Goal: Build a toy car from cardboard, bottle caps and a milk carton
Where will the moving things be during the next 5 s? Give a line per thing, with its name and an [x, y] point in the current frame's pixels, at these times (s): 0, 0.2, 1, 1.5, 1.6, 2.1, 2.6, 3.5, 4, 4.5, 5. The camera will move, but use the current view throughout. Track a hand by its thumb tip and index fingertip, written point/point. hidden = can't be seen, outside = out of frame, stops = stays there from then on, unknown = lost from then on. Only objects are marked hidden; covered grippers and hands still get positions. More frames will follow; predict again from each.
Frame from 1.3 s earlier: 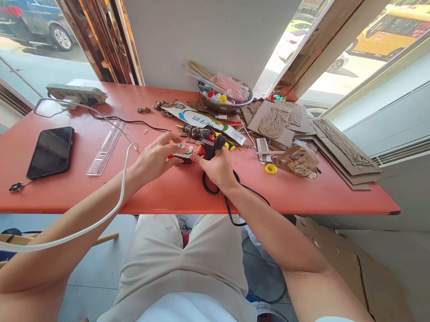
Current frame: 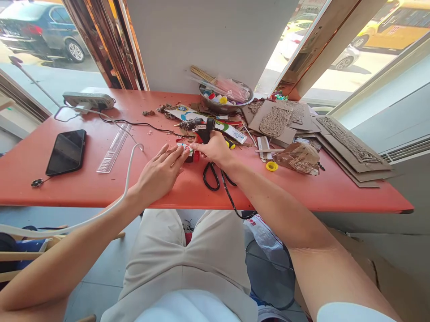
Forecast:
black hot glue gun: [202, 128] [201, 127] [191, 132] [193, 132] [194, 132] [194, 132] [193, 131] [192, 130] [202, 120] [204, 117] [214, 109]
left hand: [175, 164]/[190, 151] [175, 164]/[190, 153] [180, 170]/[190, 144] [179, 174]/[190, 148] [179, 174]/[190, 148] [180, 174]/[189, 153] [177, 175]/[188, 152] [176, 168]/[191, 153] [175, 155]/[179, 156] [181, 160]/[187, 144] [192, 149]/[185, 141]
right hand: [185, 144]/[194, 145] [185, 143]/[193, 143] [181, 144]/[182, 141] [178, 147]/[188, 148] [179, 148]/[188, 148] [176, 155]/[187, 149] [181, 149]/[185, 147] [184, 143]/[186, 144] [191, 136]/[196, 138] [192, 133]/[195, 134] [197, 124]/[201, 127]

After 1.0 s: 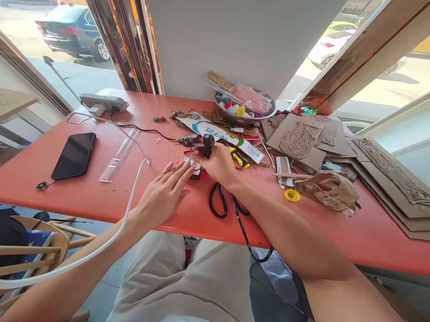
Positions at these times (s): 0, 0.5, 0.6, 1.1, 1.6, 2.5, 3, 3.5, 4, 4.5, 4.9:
cardboard toy car with red bottle-cap wheels: [193, 167] [192, 168] [193, 168] [193, 168] [192, 167] [191, 167] [190, 165] [189, 164] [191, 159] [191, 162] [187, 161]
black hot glue gun: [201, 143] [203, 145] [204, 145] [204, 145] [202, 144] [202, 141] [214, 133] [216, 130] [228, 121] [226, 125] [204, 142]
left hand: [184, 186]/[197, 162] [183, 189]/[197, 164] [183, 189]/[197, 164] [184, 189]/[195, 167] [180, 189]/[195, 167] [180, 182]/[198, 168] [181, 168]/[184, 168] [187, 173]/[195, 156] [199, 166]/[193, 154] [194, 173]/[191, 154] [192, 172]/[188, 154]
right hand: [189, 155]/[190, 152] [184, 161]/[195, 161] [185, 161]/[196, 162] [181, 170]/[194, 163] [188, 162]/[192, 159] [192, 154]/[194, 156] [200, 148]/[205, 151] [201, 145]/[204, 147] [208, 137]/[212, 140] [204, 142]/[211, 145] [193, 167]/[192, 155]

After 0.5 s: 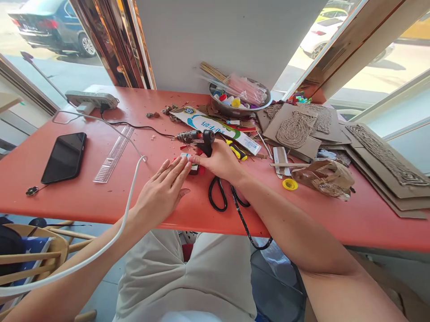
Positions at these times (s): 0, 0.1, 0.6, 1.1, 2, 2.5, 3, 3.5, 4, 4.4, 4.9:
cardboard toy car with red bottle-cap wheels: [190, 164] [191, 164] [191, 163] [189, 163] [189, 163] [188, 161] [186, 160] [188, 154] [188, 158] stops
black hot glue gun: [200, 140] [200, 140] [200, 140] [199, 139] [199, 136] [210, 127] [212, 124] [224, 114] [222, 118] [201, 136] [203, 137]
left hand: [182, 185]/[194, 159] [182, 186]/[194, 160] [182, 186]/[193, 163] [179, 186]/[193, 162] [179, 178]/[196, 163] [178, 164]/[182, 165] [185, 169]/[192, 151] [197, 161]/[190, 150] [192, 168]/[188, 149] [190, 168]/[184, 149] [189, 168]/[187, 150]
right hand: [181, 157]/[193, 157] [183, 157]/[193, 157] [178, 166]/[192, 158] [185, 158]/[189, 155] [189, 150]/[191, 152] [197, 143]/[202, 146] [198, 140]/[201, 142] [204, 131]/[209, 134] [201, 137]/[208, 140] [191, 163]/[189, 150] [191, 157]/[191, 150]

